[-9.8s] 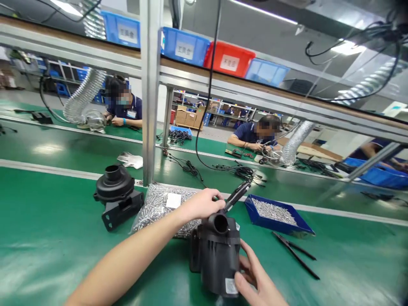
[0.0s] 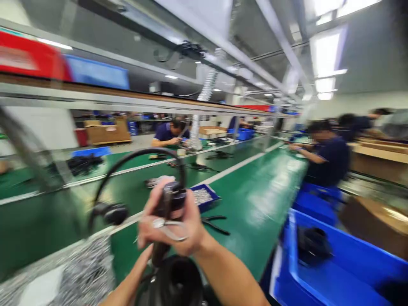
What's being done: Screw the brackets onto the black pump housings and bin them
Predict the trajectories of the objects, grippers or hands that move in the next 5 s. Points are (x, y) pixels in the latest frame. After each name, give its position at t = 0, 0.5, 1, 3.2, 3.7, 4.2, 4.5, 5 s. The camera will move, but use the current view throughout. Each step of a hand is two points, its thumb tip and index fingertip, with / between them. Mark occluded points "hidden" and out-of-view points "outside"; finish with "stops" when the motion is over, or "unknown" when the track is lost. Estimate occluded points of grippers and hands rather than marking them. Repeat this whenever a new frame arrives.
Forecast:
black pump housing with bracket: (175, 285) (173, 285) (171, 286) hidden hidden (143, 282) (148, 290) (163, 263)
black corded electric screwdriver: (167, 219) (181, 222) (177, 224) hidden hidden (151, 210) stops
left hand: outside/(172, 261) outside/(159, 245) outside/(164, 245) unknown
right hand: (119, 262)/(144, 210) (124, 230)/(138, 214) (111, 247)/(133, 227) unknown

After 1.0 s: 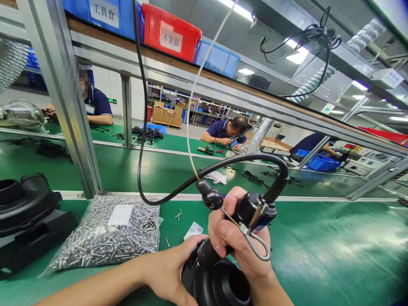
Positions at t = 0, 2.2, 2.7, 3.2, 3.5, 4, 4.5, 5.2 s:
black pump housing with bracket: (218, 282) hidden hidden (202, 262) (198, 270) (209, 254) (212, 252) (214, 275)
black corded electric screwdriver: (233, 228) hidden hidden (203, 198) stops

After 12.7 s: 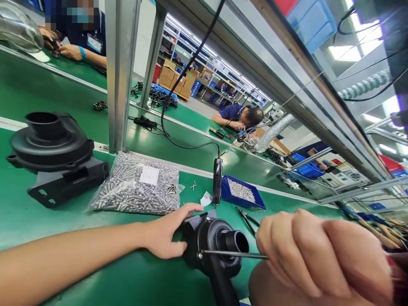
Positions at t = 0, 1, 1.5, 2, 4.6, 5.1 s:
black pump housing with bracket: (214, 248) (213, 255) (212, 259) (213, 253) (203, 250) hidden
red-handled manual screwdriver: (274, 257) (286, 273) (311, 291) (323, 284) outside outside
left hand: (187, 251)/(204, 213) (206, 283)/(212, 227) (206, 282)/(212, 223) (206, 282)/(214, 227) (187, 246)/(196, 218) unknown

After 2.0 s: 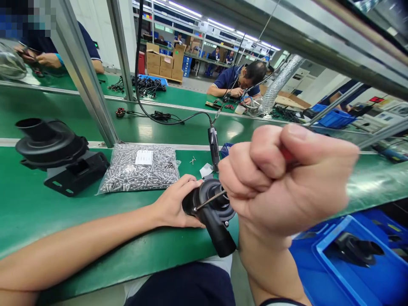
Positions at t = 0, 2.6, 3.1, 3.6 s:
black pump housing with bracket: (209, 208) (196, 208) hidden hidden
red-handled manual screwdriver: (245, 180) (407, 191) (391, 198) (375, 206)
left hand: (206, 231)/(207, 187) (191, 210)/(194, 186) unknown
right hand: (263, 112)/(279, 171) outside/(389, 183) unknown

